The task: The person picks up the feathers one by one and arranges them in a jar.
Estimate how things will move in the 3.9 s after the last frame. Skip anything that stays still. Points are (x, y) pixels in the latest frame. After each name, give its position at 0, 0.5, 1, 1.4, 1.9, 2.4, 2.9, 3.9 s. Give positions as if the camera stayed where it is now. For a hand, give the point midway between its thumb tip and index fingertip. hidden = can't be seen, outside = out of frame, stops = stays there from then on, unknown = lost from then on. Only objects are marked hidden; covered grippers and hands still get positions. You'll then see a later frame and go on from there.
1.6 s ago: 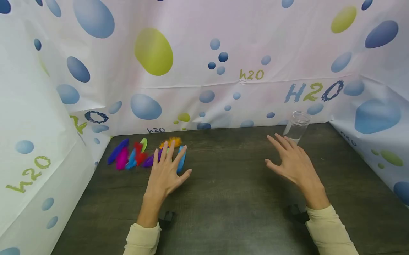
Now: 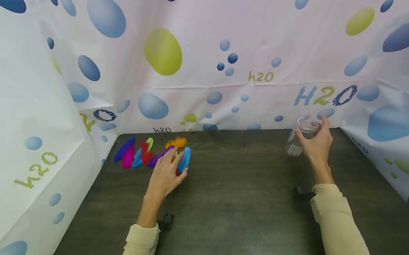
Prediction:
clear jar: (301, 137) (298, 139) (295, 141) (292, 144) (287, 148) (282, 151) (277, 152) (270, 154)
left hand: (185, 161) (186, 159) (185, 159) (184, 158) (181, 158) (172, 155) (168, 153) (160, 145)
right hand: (310, 122) (307, 124) (305, 124) (301, 126) (294, 130) (288, 133) (283, 135) (275, 138)

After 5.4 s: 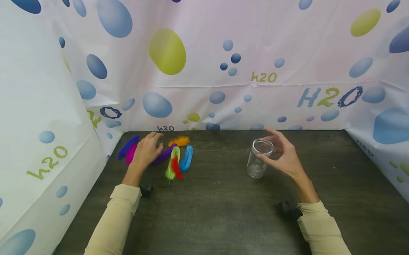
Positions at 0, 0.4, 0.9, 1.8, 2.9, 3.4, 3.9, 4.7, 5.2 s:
clear jar: (259, 158) (256, 160) (253, 161) (247, 165) (242, 167) stops
left hand: (161, 140) (159, 140) (155, 138) (153, 137) stops
right hand: (262, 143) (259, 145) (255, 146) (249, 150) (243, 154) (243, 154) (241, 155) stops

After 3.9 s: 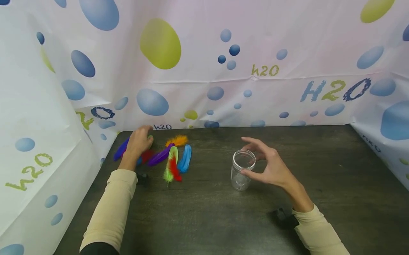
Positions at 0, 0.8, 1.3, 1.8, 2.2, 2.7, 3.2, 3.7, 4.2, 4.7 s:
red feather: (147, 155) (147, 155) (147, 155) (147, 155) (146, 156) (145, 153) (146, 146) (149, 143) (150, 141) (156, 137)
light blue feather: (139, 161) (139, 161) (139, 161) (139, 161) (139, 161) (139, 160) (143, 158) (146, 158) (147, 159) (153, 159)
left hand: (150, 133) (149, 132) (151, 134) (147, 137) (144, 133) (143, 131) (139, 125) (140, 123) stops

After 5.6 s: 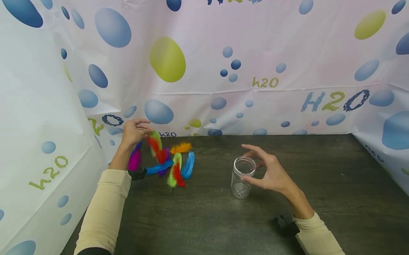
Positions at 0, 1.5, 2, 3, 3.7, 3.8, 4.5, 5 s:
lime green feather: (155, 142) (158, 137) (157, 139) (169, 143) (177, 145) (179, 145) (187, 146) (194, 145)
red feather: (158, 151) (166, 145) (173, 159) stops
light blue feather: (159, 167) (157, 179) stops
left hand: (150, 126) (150, 121) (148, 119) (156, 121) (164, 124) (165, 125) (173, 124) (180, 122)

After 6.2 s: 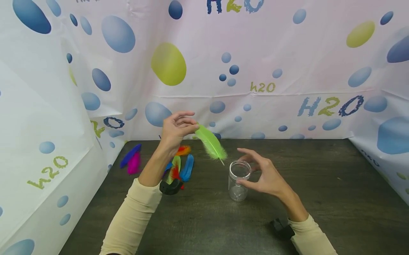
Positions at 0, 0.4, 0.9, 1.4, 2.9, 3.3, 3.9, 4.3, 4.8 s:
lime green feather: (212, 142) (220, 145) (229, 149) (232, 156) (240, 178) stops
left hand: (196, 120) (206, 122) (216, 124) (221, 130) (229, 143) (212, 136) (203, 139) (198, 140) (189, 147)

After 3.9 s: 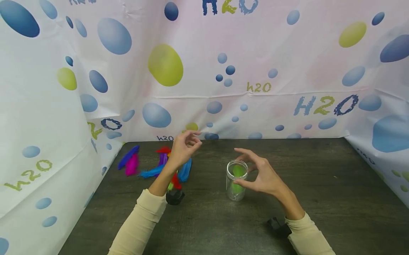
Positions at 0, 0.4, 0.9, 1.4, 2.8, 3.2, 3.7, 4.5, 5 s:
lime green feather: (171, 183) (171, 183) (171, 183) (171, 183) (170, 173) (169, 175) stops
light blue feather: (153, 171) (153, 171) (153, 171) (153, 171) (153, 171) (147, 167) (148, 163) stops
red feather: (176, 181) (176, 181) (176, 181) (176, 181) (175, 177) (176, 178) (177, 176) (180, 173) (180, 168)
left hand: (201, 139) (196, 141) (186, 148) (178, 151) (175, 163) (175, 164) (176, 158) (179, 159) (177, 153)

